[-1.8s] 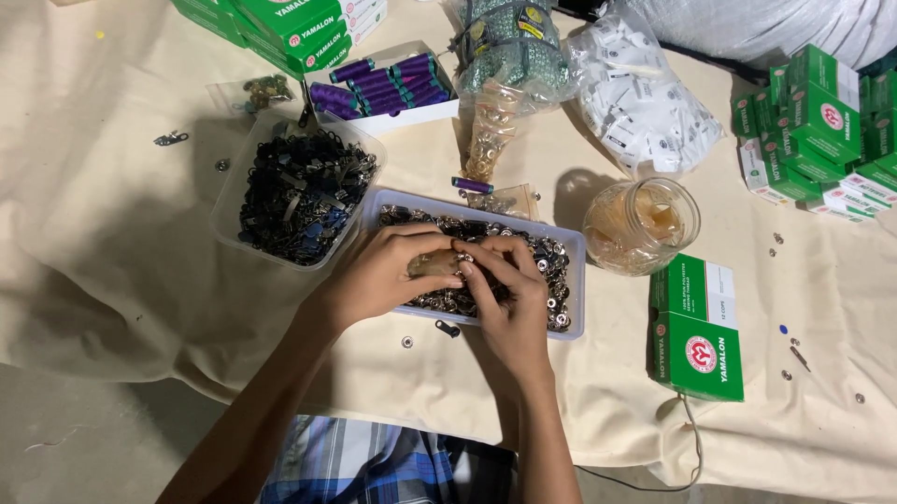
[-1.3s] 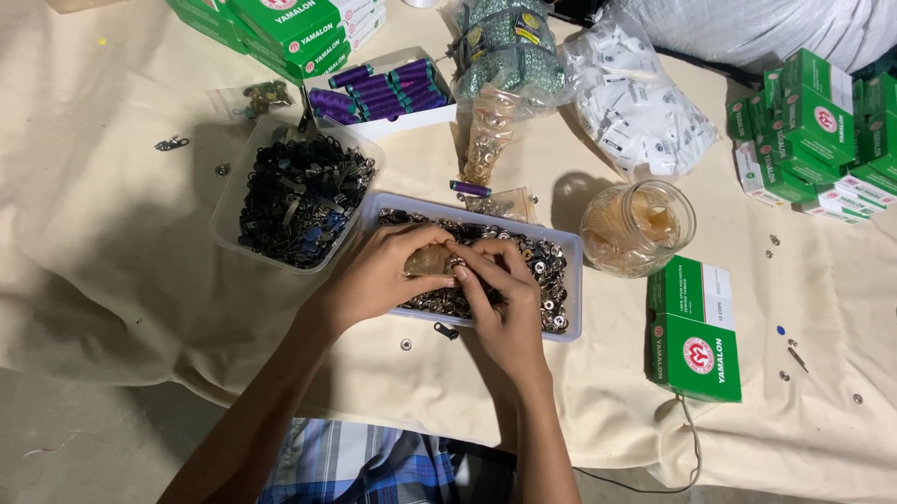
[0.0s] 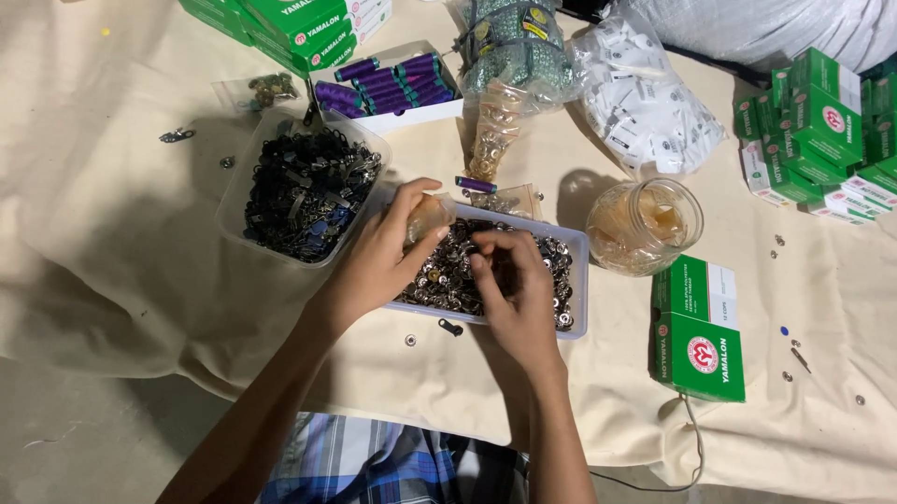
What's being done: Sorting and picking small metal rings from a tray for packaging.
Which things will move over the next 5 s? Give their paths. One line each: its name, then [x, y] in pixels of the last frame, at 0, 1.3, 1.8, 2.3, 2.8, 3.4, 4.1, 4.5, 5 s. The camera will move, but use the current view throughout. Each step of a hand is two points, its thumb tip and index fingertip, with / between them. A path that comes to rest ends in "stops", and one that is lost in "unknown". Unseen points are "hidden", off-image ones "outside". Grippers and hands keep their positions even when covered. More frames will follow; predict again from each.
small clear plastic bag: [428, 218] [433, 223] [446, 257] [431, 220] [431, 222] [440, 238] [446, 230] [449, 239] [433, 222]
left hand: [437, 230]/[437, 185] [445, 233]/[448, 195] [451, 273]/[468, 237] [441, 230]/[452, 192] [445, 230]/[451, 193] [450, 255]/[458, 213] [446, 245]/[457, 219] [445, 246]/[459, 225] [435, 237]/[444, 209]
right hand: [478, 255]/[476, 235] [456, 266]/[446, 256] [479, 250]/[480, 241] [457, 272]/[448, 260] [440, 271]/[442, 266] [492, 250]/[490, 247] [482, 269]/[476, 254] [465, 293]/[463, 272] [488, 257]/[479, 250]

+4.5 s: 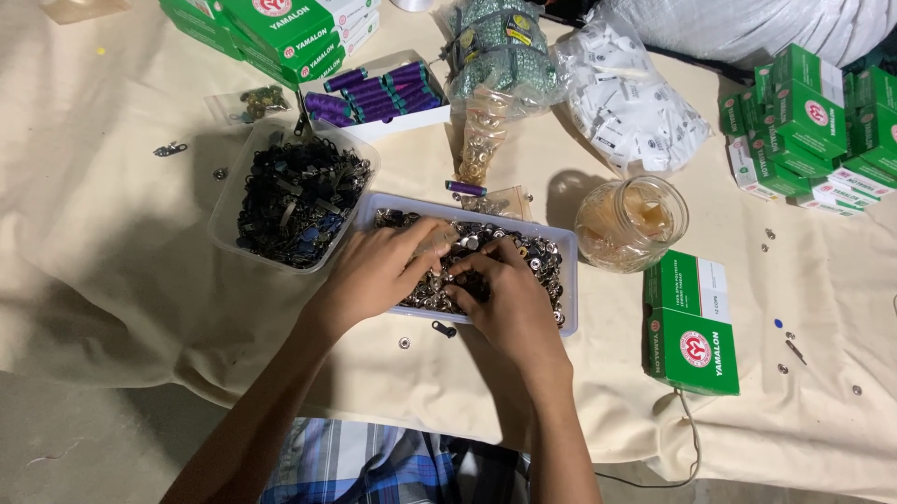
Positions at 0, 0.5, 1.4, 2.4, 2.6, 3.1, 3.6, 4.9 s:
small clear plastic bag: [436, 241] [419, 225] [426, 240] [435, 263] [431, 260] [429, 255] [432, 264] [435, 266]
left hand: [431, 248]/[445, 227] [422, 240]/[430, 212] [433, 248]/[435, 236] [438, 271]/[431, 271] [438, 272]/[430, 271] [429, 260]/[434, 263] [436, 277]/[439, 267] [428, 271]/[440, 268]
right hand: [454, 294]/[452, 274] [475, 258]/[466, 251] [509, 276]/[509, 252] [479, 276]/[476, 273] [487, 271]/[484, 268] [492, 271]/[491, 261] [497, 265]/[507, 245] [469, 281]/[471, 266]

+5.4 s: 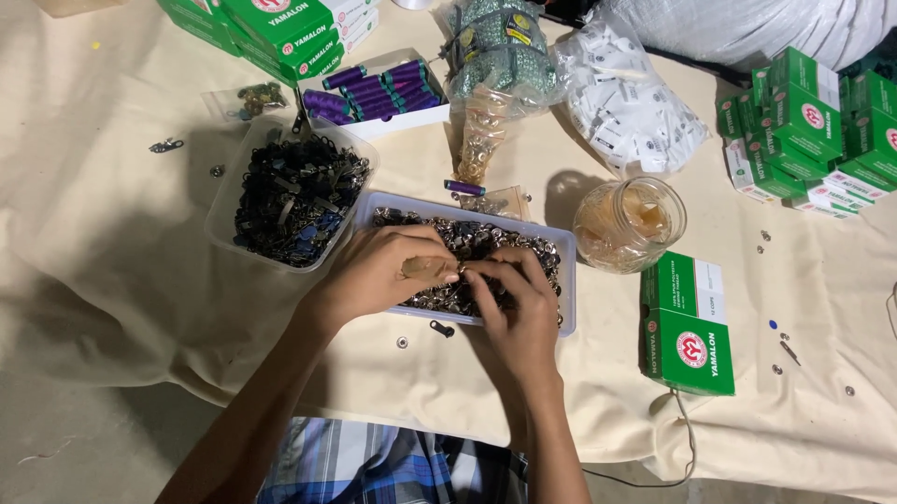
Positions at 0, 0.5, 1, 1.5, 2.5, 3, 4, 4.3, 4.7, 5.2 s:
small clear plastic bag: [428, 267] [429, 255] [433, 256] [431, 262] [426, 259] [427, 262] [431, 272] [430, 269] [431, 270] [422, 245]
left hand: [445, 279]/[449, 274] [451, 268]/[440, 244] [422, 264]/[448, 240] [430, 276]/[450, 248] [420, 270]/[442, 249] [420, 262]/[447, 248] [426, 277]/[449, 261] [434, 280]/[445, 259] [450, 289]/[448, 261] [442, 259]/[429, 237]
right hand: [468, 272]/[468, 266] [509, 253]/[499, 241] [468, 276]/[476, 245] [487, 270]/[482, 251] [492, 272]/[479, 253] [480, 277]/[472, 262] [477, 284]/[473, 268] [482, 273]/[479, 262] [482, 265]/[479, 254] [499, 258]/[495, 245]

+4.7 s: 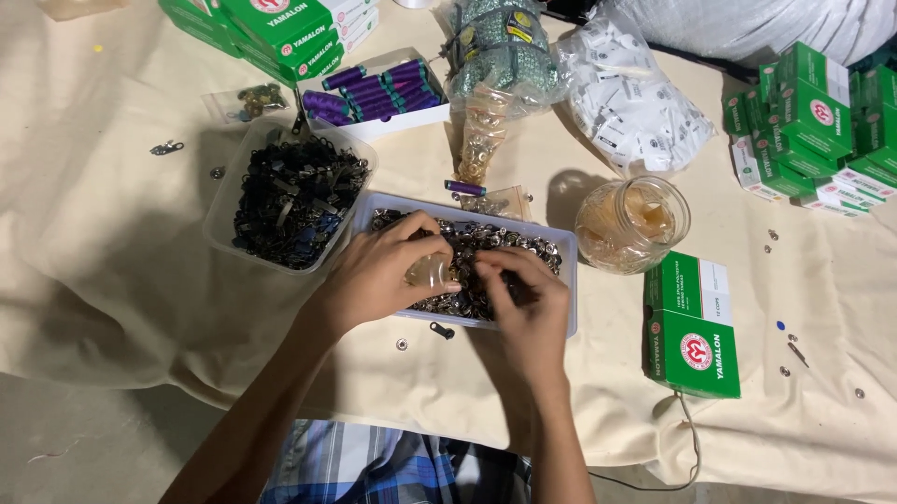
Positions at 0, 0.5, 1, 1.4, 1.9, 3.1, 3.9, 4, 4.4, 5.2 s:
small clear plastic bag: [429, 272] [420, 247] [426, 259] [427, 252] [428, 254] [446, 267] [449, 275] [447, 275] [428, 234] [441, 246]
left hand: [448, 291]/[446, 263] [440, 261]/[427, 238] [421, 261]/[434, 252] [415, 263]/[441, 231] [416, 260]/[442, 238] [444, 275]/[470, 258] [457, 291]/[474, 272] [460, 292]/[474, 273] [441, 241]/[442, 222] [454, 251]/[464, 243]
right hand: [480, 266]/[477, 255] [498, 260]/[493, 246] [475, 267]/[475, 257] [493, 266]/[487, 243] [486, 262]/[484, 251] [466, 272]/[469, 273] [468, 287]/[466, 266] [463, 289]/[463, 271] [513, 257]/[514, 243] [462, 281]/[477, 243]

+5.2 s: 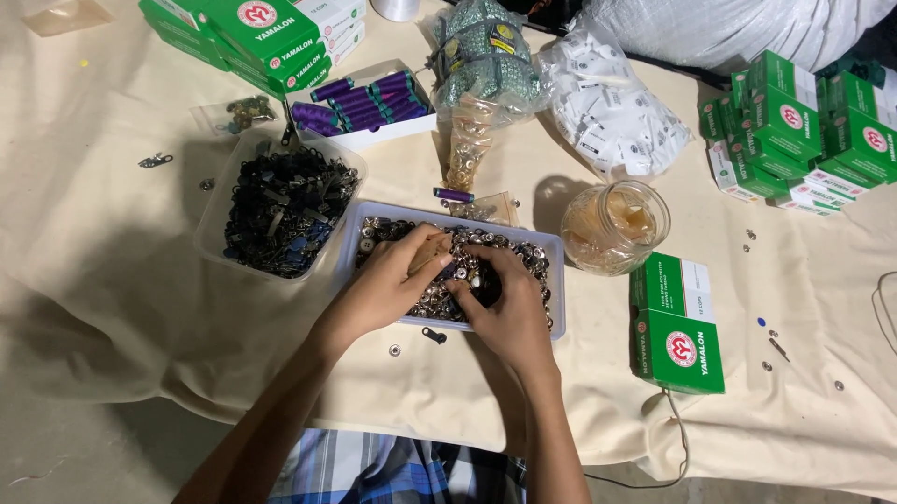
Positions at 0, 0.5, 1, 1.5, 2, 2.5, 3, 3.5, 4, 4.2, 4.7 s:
small clear plastic bag: [430, 252] [430, 263] [427, 261] [429, 262] [424, 257] [432, 263] [422, 250] [412, 240] [426, 252] [431, 254] [419, 247]
left hand: [443, 256]/[453, 248] [444, 270]/[455, 247] [443, 268]/[452, 246] [448, 273]/[452, 252] [446, 265]/[453, 251] [442, 274]/[448, 263] [432, 255]/[440, 244] [418, 245]/[422, 239] [436, 255]/[449, 256] [444, 259]/[458, 254] [430, 250]/[442, 241]
right hand: [452, 285]/[466, 248] [455, 276]/[456, 259] [454, 278]/[459, 261] [472, 269]/[474, 265] [494, 261]/[487, 249] [460, 279]/[465, 262] [485, 265]/[474, 251] [483, 265]/[474, 257] [452, 298]/[465, 256] [458, 284]/[465, 258] [474, 277]/[472, 255]

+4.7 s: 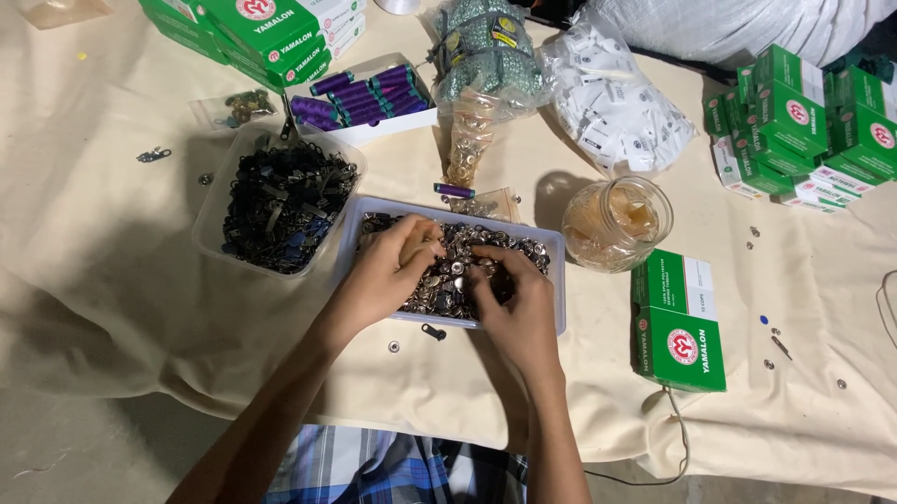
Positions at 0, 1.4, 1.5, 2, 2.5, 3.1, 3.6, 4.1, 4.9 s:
small clear plastic bag: [419, 244] [420, 250] [420, 247] [430, 258] [428, 257] [421, 245] [429, 252] stops
left hand: [430, 246]/[443, 237] [424, 255]/[428, 256] [427, 253]/[427, 253] [441, 258]/[448, 267] [447, 260]/[459, 255] [433, 246]/[444, 241] [442, 249]/[454, 255] [443, 259]/[450, 268] [435, 263]/[436, 265]
right hand: [474, 274]/[472, 251] [471, 273]/[485, 236] [464, 275]/[483, 236] [450, 285]/[466, 249] [459, 278]/[465, 258] [486, 261]/[479, 247] [467, 269]/[472, 245] [469, 271]/[469, 252] [465, 271]/[468, 256]

